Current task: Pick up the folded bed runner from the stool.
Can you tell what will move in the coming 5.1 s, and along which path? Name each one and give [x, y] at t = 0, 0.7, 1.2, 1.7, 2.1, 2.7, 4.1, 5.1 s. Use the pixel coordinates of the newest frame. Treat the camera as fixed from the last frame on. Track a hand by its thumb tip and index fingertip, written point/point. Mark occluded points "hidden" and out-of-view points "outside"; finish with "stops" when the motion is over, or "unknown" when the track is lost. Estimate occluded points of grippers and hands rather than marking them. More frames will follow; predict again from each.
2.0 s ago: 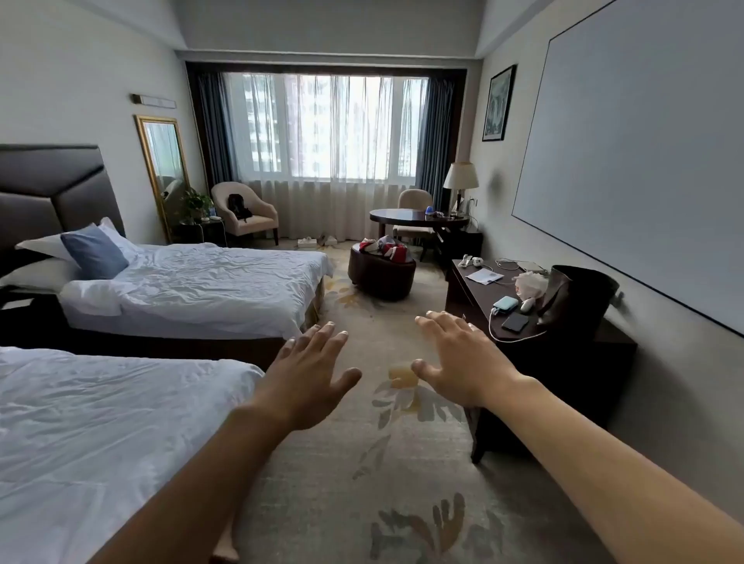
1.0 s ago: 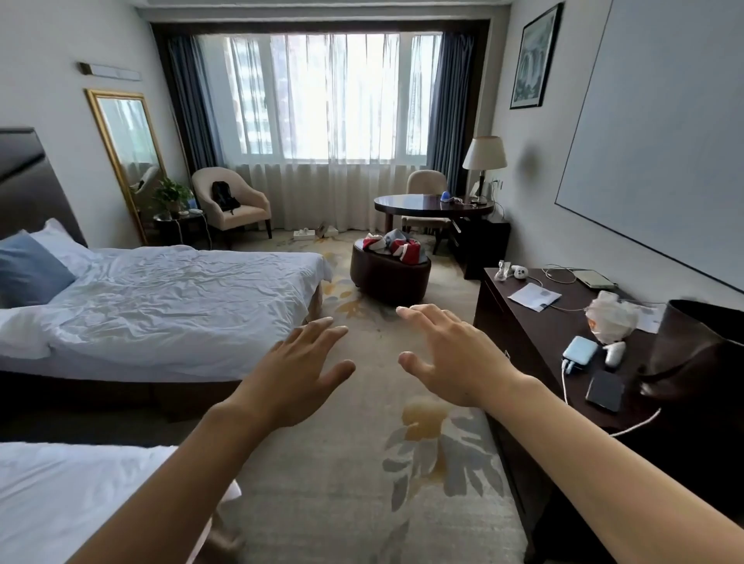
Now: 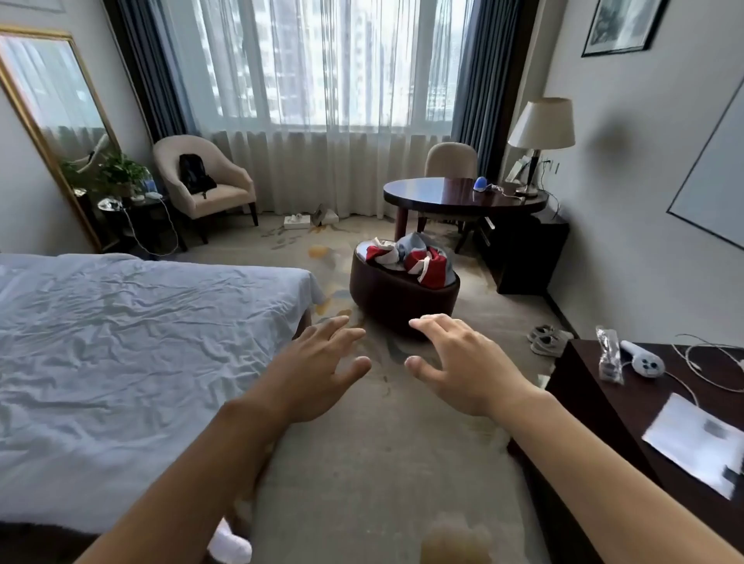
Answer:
blue-grey and red bed runner: [423, 261] [423, 261] [423, 261] [423, 261] [423, 261] [426, 259] [417, 218] [397, 198]
left hand: [371, 358]/[366, 326] [404, 200]/[405, 198] [405, 191]/[405, 189] [411, 199]/[411, 199] [417, 223]/[418, 222] [422, 249]/[428, 241] [409, 208]/[412, 207] [392, 192]/[394, 190]
right hand: [407, 355]/[411, 314] [414, 209]/[416, 199] [417, 197]/[419, 192] [428, 203]/[432, 201] [432, 230]/[437, 228] [437, 253]/[439, 247] [424, 214]/[422, 212] [396, 201]/[399, 198]

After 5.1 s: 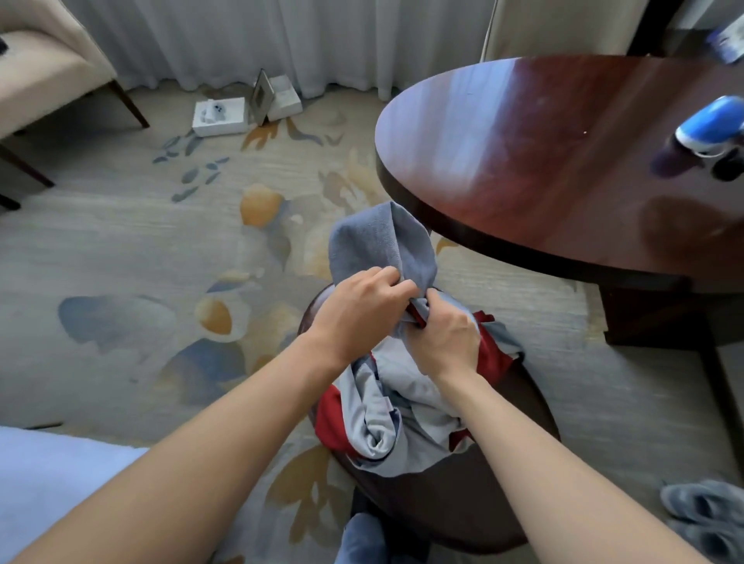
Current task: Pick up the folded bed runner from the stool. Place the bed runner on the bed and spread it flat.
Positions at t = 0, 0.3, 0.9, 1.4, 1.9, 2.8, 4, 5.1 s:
blue-grey and red bed runner: [413, 297] [443, 283] [406, 289] [259, 328] outside hidden outside outside
left hand: [392, 303]/[401, 298] [418, 296]/[440, 261] [380, 278]/[368, 277] [113, 360]/[117, 353] outside unknown
right hand: [407, 320]/[424, 318] [449, 307]/[457, 295] [408, 326]/[426, 288] [263, 356]/[286, 325] outside unknown

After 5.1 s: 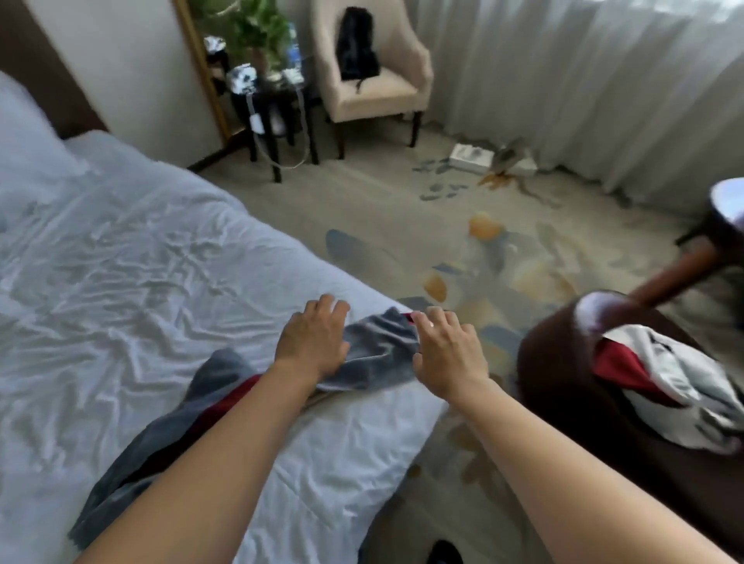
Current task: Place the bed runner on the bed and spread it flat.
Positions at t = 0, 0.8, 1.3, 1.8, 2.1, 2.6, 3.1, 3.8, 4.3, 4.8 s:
blue-grey and red bed runner with pale backing: [668, 384] [668, 384] [668, 384] [668, 384] [667, 378] [699, 349] [689, 279] [487, 495] outside hidden
left hand: [346, 339]/[344, 305] [732, 385]/[738, 359] [681, 377]/[707, 343] [643, 367]/[656, 361] [646, 358]/[646, 362] [670, 325]/[675, 328] [641, 267]/[654, 267] [420, 515]/[424, 487] unknown
right hand: [419, 354]/[415, 318] outside [719, 389]/outside [673, 395]/[686, 368] [689, 395]/[681, 381] [724, 356]/[713, 347] [709, 281]/[695, 270] [496, 425]/[469, 425] outside unknown

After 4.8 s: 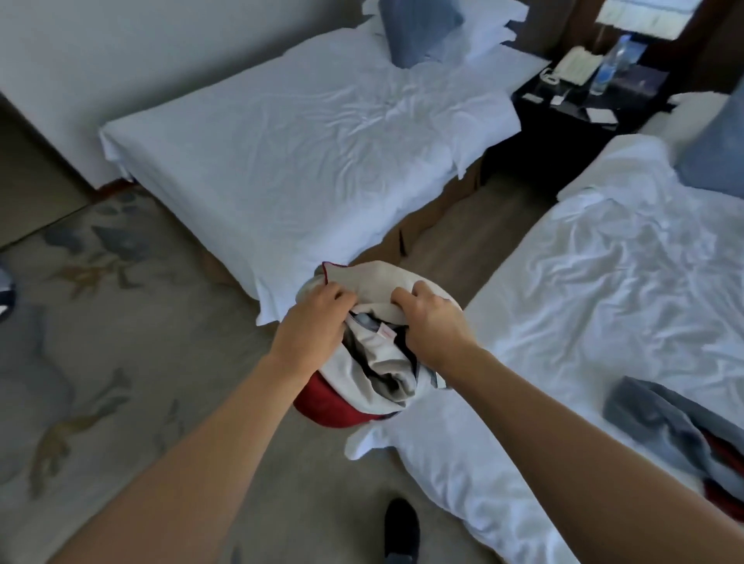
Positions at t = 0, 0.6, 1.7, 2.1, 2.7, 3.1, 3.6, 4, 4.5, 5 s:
blue-grey and red bed runner with pale backing: [372, 345] [227, 215] [200, 86] [216, 89] [244, 131] [231, 109] [236, 117] [239, 118] [259, 132] [259, 133]
left hand: [331, 327]/[341, 316] [196, 202]/[203, 192] [190, 69]/[195, 68] [215, 77]/[219, 77] [240, 117]/[246, 122] [233, 93]/[239, 93] [247, 102]/[251, 103] [262, 107]/[271, 105] [304, 145]/[309, 145] [295, 156]/[290, 153]
right hand: [414, 327]/[400, 305] [258, 194]/[246, 183] [219, 81]/[220, 73] [231, 89]/[236, 83] [253, 132]/[258, 131] [248, 92]/[255, 92] [251, 113]/[254, 114] [269, 108]/[269, 111] [313, 152]/[312, 154] [317, 166]/[320, 171]

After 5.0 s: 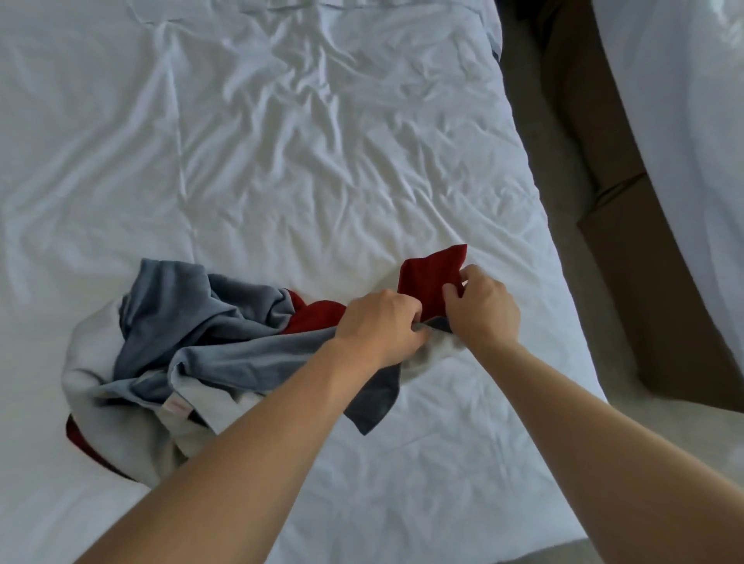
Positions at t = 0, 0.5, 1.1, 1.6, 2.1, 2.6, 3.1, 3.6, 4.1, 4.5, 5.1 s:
blue-grey and red bed runner with pale backing: [250, 355] [249, 366] [295, 352] [373, 341] [411, 357] [459, 324] [527, 355] [507, 363] [465, 347] [392, 370] [280, 383]
left hand: [430, 321]/[409, 328] [476, 336]/[464, 338] [491, 341]/[486, 328] [565, 303]/[566, 311] [598, 318]/[592, 313] [591, 304]/[592, 301] [617, 301]/[613, 302] [619, 322]/[622, 321] [602, 331]/[614, 329] [392, 293]/[385, 297] [241, 334]/[251, 304]
right hand: [455, 283]/[462, 285] [490, 289]/[495, 282] [502, 264]/[504, 271] [540, 234]/[539, 238] [565, 246]/[563, 250] [596, 312]/[594, 321] [633, 340]/[637, 349] [630, 366]/[630, 376] [647, 343]/[651, 338] [423, 311]/[410, 300] [274, 339]/[286, 333]

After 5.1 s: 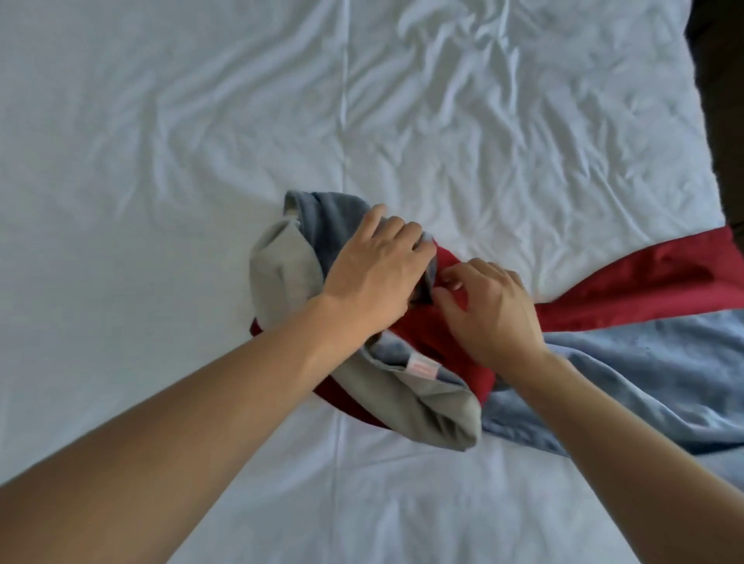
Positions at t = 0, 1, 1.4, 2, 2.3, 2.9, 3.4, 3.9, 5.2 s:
blue-grey and red bed runner with pale backing: [448, 337] [412, 323] [390, 326] [179, 296] [143, 299] [146, 282] [143, 270] [166, 253] [264, 252]
left hand: [407, 274]/[423, 244] [368, 309]/[359, 293] [323, 287]/[321, 283] outside [44, 299]/[65, 258] [60, 263]/[74, 252] outside [120, 193]/[133, 186] [249, 292]/[241, 298]
right hand: [441, 289]/[448, 286] [431, 272]/[432, 268] [366, 300]/[355, 284] [58, 310]/[89, 279] [86, 285]/[76, 278] [109, 285]/[105, 274] [122, 264]/[147, 227] [242, 220]/[228, 202] [309, 220]/[314, 189]

